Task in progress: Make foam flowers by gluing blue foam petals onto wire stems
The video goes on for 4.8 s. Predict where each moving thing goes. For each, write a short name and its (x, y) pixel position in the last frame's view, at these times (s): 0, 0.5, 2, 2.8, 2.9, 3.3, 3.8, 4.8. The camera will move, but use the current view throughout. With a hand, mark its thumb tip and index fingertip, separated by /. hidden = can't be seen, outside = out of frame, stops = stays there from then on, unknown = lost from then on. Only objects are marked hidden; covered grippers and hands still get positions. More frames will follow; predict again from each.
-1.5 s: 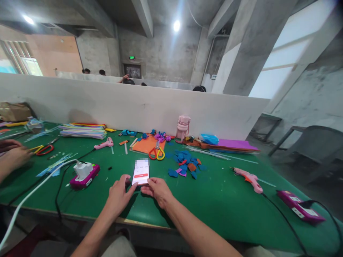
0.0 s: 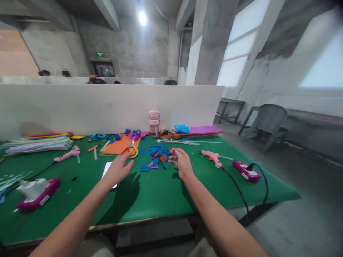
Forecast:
left hand: (132, 161)/(135, 156) (163, 148)/(162, 146) (150, 173)/(150, 175) (148, 171)/(148, 171) (145, 173)/(147, 172) (145, 174)/(144, 172) (145, 174)/(148, 171) (139, 172)/(140, 173)
right hand: (174, 151)/(173, 150) (182, 152)/(179, 152) (168, 161)/(166, 162) (177, 157)/(175, 158) (176, 157)/(174, 158) (175, 158)/(172, 159) (170, 159)/(168, 161) (166, 172)/(166, 169)

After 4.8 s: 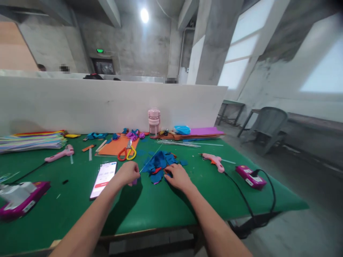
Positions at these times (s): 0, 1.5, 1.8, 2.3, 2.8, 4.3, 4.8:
red and yellow scissors: (129, 151) hidden (150, 185) (165, 191) (174, 191) (144, 156) (118, 148)
thin wire stem: (151, 158) (178, 155) (173, 156) (166, 163) hidden hidden hidden
right hand: (166, 176)/(166, 172) (182, 168)/(180, 166) (181, 170)/(179, 173) (174, 175)/(172, 176) (181, 178)/(178, 179) (208, 169)/(204, 169) (185, 168)/(184, 170)

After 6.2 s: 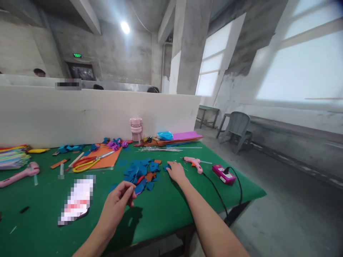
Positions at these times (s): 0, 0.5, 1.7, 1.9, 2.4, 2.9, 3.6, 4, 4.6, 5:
pink hot glue gun: (194, 163) (194, 163) (188, 147) (186, 147) (186, 150) (187, 159) (184, 162) (192, 167) (189, 174) (189, 174)
thin wire stem: (136, 178) (147, 186) (154, 193) (153, 195) (149, 195) (149, 193) (146, 188) (142, 192) (142, 191) (141, 190)
left hand: (136, 187)/(136, 190) (144, 195)/(143, 197) (149, 205)/(148, 206) (149, 206)/(149, 208) (148, 203)/(148, 206) (148, 198)/(148, 202) (145, 197)/(145, 201) (145, 198)/(144, 203) (144, 196)/(143, 201) (142, 195)/(141, 200)
right hand: (168, 167)/(167, 163) (178, 162)/(181, 159) (192, 162)/(188, 151) (192, 160)/(187, 150) (192, 158)/(187, 154) (191, 163)/(188, 163) (189, 164)/(188, 165) (196, 167)/(196, 169) (191, 164)/(192, 166) (174, 162)/(175, 160)

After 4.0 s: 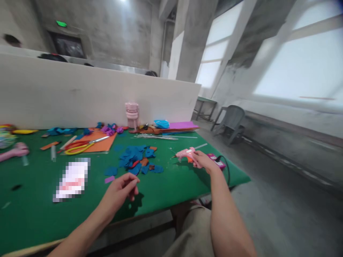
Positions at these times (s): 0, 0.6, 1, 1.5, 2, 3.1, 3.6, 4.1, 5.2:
thin wire stem: (138, 173) (138, 172) (137, 171) (133, 173) (144, 188) stops
left hand: (140, 179)/(139, 184) (139, 178)/(138, 183) (138, 176)/(137, 181) (134, 180)/(134, 186) (137, 185)/(138, 191) (146, 156)/(147, 158) (144, 147)/(141, 151) (146, 150)/(143, 150) (149, 157)/(146, 158)
right hand: (191, 154)/(190, 156) (186, 152)/(187, 153) (169, 149)/(171, 147) (168, 146)/(169, 144) unknown

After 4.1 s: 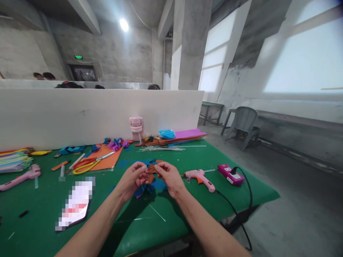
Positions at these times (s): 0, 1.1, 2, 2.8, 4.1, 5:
brown foam petal: (151, 173) (151, 180) (161, 180) (160, 177) hidden hidden
left hand: (149, 168)/(146, 168) (153, 176)/(151, 177) (154, 179)/(151, 181) (159, 170)/(156, 171) (146, 169)/(145, 173) (133, 179)/(133, 180)
right hand: (154, 167)/(156, 168) (152, 174)/(152, 172) (164, 170)/(164, 170) (158, 170)/(159, 172) (154, 171)/(157, 172) (153, 174)/(151, 172)

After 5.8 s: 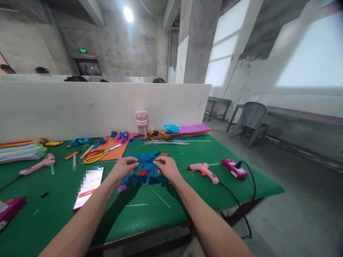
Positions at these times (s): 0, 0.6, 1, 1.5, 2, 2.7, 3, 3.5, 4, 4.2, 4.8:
blue foam petal: (147, 165) (149, 166) (151, 167) (150, 162) (150, 163) (154, 162) (156, 161) (159, 161) (153, 162) (153, 163) (149, 165)
left hand: (141, 164)/(139, 164) (148, 165)/(148, 166) (151, 165)/(150, 163) (147, 160)/(143, 161) (147, 160)/(143, 161) (139, 181)/(144, 181) (136, 167)/(139, 168) (137, 167)/(138, 165) (150, 164)/(149, 163) (153, 165)/(151, 163) (151, 161)/(147, 162)
right hand: (154, 161)/(153, 162) (163, 163)/(162, 159) (152, 164)/(152, 166) (155, 158)/(156, 162) (153, 159)/(154, 163) (167, 163)/(166, 161) (154, 172)/(152, 170) (157, 165)/(156, 158) (159, 163)/(157, 159) (154, 163)/(153, 161) (151, 162)/(153, 163)

